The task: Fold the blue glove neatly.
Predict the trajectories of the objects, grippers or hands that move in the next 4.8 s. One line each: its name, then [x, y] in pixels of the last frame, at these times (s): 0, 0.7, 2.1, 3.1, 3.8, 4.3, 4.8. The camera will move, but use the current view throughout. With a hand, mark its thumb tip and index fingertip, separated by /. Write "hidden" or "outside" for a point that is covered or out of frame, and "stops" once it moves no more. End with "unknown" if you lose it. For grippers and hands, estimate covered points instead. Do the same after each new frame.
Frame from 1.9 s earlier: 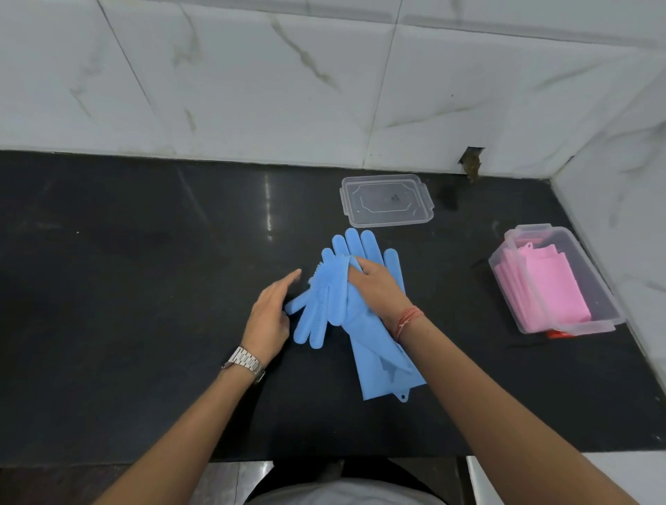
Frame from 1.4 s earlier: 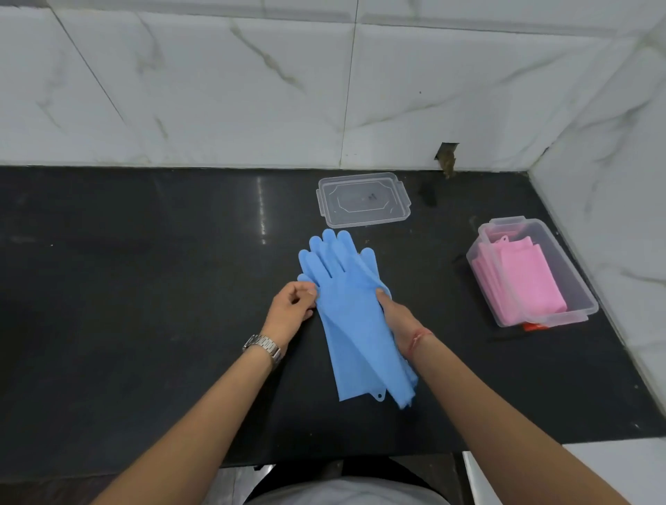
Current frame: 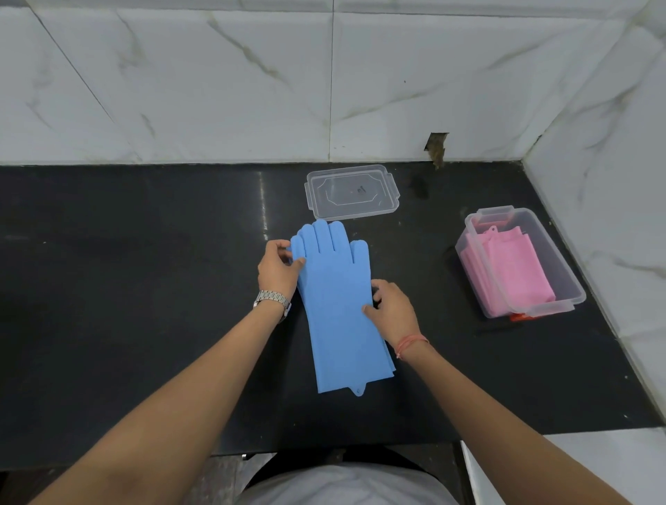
blue rubber gloves: [341, 307] [340, 305] [344, 290] [333, 278] stops
left hand: [303, 257]/[291, 245] [305, 312]/[321, 308] [318, 305]/[313, 311] [328, 268]/[325, 245] stops
right hand: [366, 305]/[366, 290] [374, 310]/[377, 313] [369, 310]/[365, 297] [336, 264]/[337, 239] stops

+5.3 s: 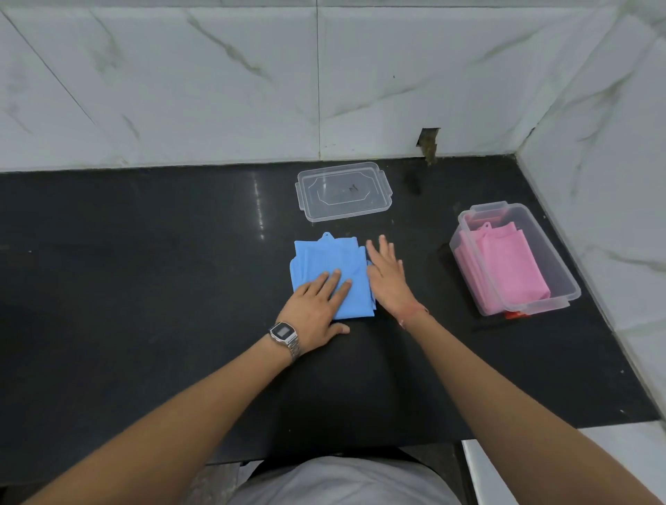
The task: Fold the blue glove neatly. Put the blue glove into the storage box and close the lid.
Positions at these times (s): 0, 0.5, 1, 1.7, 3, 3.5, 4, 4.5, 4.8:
blue rubber gloves: [332, 276] [335, 271] [335, 277] [432, 259] [514, 251] [510, 253] [515, 256] [504, 254] [501, 256]
left hand: [350, 323]/[347, 276] [351, 309]/[342, 269] [320, 269]/[284, 252] [417, 249]/[425, 236] [505, 235]/[476, 218] [497, 239]/[485, 209] [511, 252]/[531, 224] [516, 283]/[524, 225] [512, 285]/[517, 225]
right hand: [373, 265]/[369, 240] [411, 309]/[403, 282] [385, 316]/[387, 289] [464, 283]/[444, 273] [544, 259]/[540, 261] [527, 267]/[532, 247] [529, 273]/[533, 236] [503, 281]/[512, 228] [503, 286]/[508, 226]

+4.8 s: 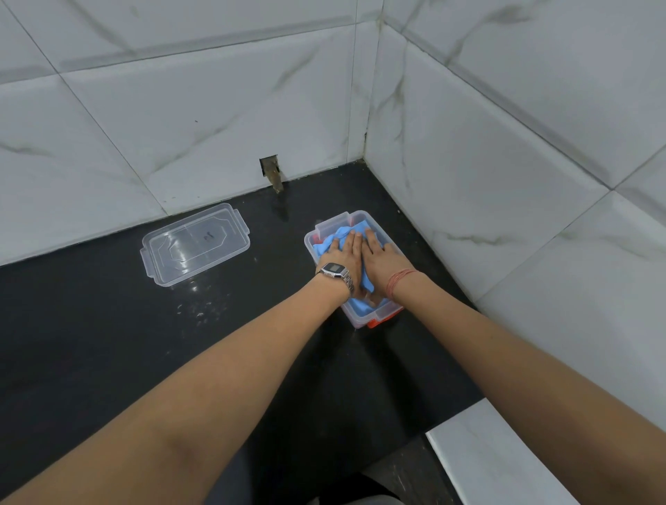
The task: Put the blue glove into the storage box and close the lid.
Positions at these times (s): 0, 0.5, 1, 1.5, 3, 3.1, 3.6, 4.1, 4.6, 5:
blue rubber gloves: [356, 266] [357, 268] [349, 272] [335, 276] [336, 276] [339, 282] stops
clear plastic lid: [196, 245] [196, 245] [196, 245] [196, 245] [194, 243] [195, 242] [243, 252] [327, 250] [342, 270] [344, 270]
left hand: [373, 291]/[363, 232] [372, 294]/[361, 234] [359, 297]/[358, 245] [326, 286]/[323, 258] [213, 276]/[211, 260] [197, 285]/[194, 270] [220, 283]/[213, 278] [273, 258]/[278, 254] [314, 291]/[304, 297] [317, 289]/[318, 285]
right hand: [368, 294]/[355, 234] [366, 301]/[356, 237] [352, 309]/[349, 244] [324, 286]/[322, 247] [322, 289]/[318, 268] [315, 305]/[314, 283] [315, 327]/[320, 293] [355, 280]/[374, 242] [386, 279]/[383, 252] [389, 281]/[383, 252]

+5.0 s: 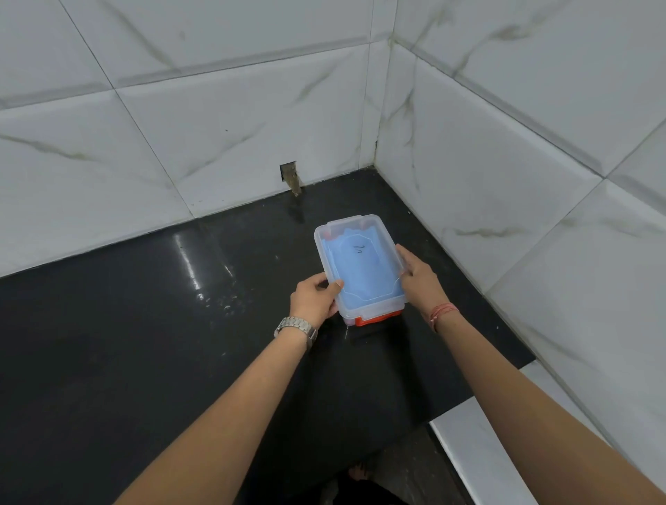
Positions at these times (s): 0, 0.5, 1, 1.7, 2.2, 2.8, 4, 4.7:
blue rubber gloves: [362, 270] [362, 270] [362, 270] [362, 270] [362, 270] [362, 270] [362, 270] [347, 286]
clear plastic lid: [361, 264] [363, 272] [364, 274] [365, 275] [363, 274] [363, 278] [364, 278] [351, 287]
clear storage box with orange latches: [362, 274] [363, 277] [364, 279] [365, 280] [363, 280] [363, 282] [364, 281] [350, 292]
left hand: [339, 280]/[338, 277] [324, 254]/[324, 261] [344, 216]/[334, 234] [329, 236]/[321, 243] [334, 277]/[329, 286] [343, 308]/[338, 319] [374, 334]/[371, 311] [379, 312]/[389, 302]
right hand: [405, 272]/[398, 246] [392, 249]/[386, 249] [351, 215]/[360, 227] [364, 230]/[369, 236] [387, 264]/[386, 271] [397, 292]/[397, 296] [390, 327]/[388, 320] [408, 295]/[408, 299]

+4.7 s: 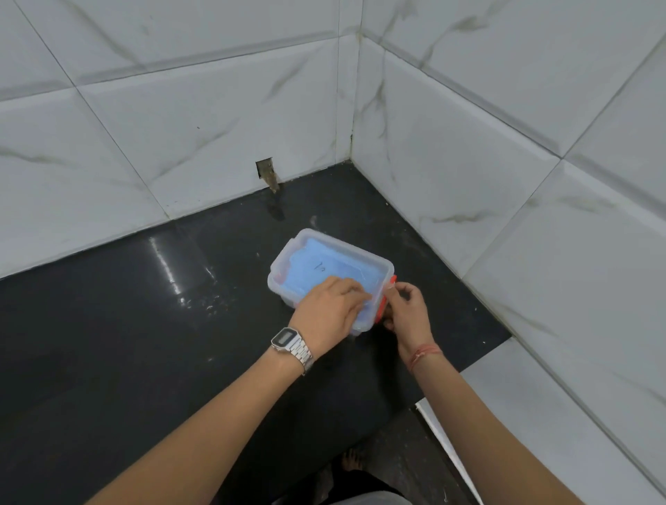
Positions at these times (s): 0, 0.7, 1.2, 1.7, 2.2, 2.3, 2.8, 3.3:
blue rubber gloves: [328, 278] [339, 300] [349, 280] [358, 266] [358, 262] [358, 262] [360, 255] [367, 246]
clear plastic lid: [331, 279] [341, 297] [351, 276] [359, 262] [359, 259] [359, 258] [361, 251] [369, 243]
clear storage box with orange latches: [331, 284] [341, 301] [351, 280] [359, 266] [359, 263] [359, 262] [361, 255] [369, 247]
left hand: [360, 302]/[369, 291] [315, 260]/[313, 271] [316, 260]/[314, 268] [335, 260]/[318, 242] [397, 296]/[388, 279] [395, 296]/[389, 279] [394, 289]/[388, 273] [383, 272]/[351, 234]
right hand: [388, 283]/[388, 288] [401, 283]/[394, 283] [395, 286]/[381, 291] [400, 286]/[392, 287] [411, 294]/[396, 287] [411, 294]/[395, 288] [402, 279]/[393, 278] [408, 264]/[400, 265]

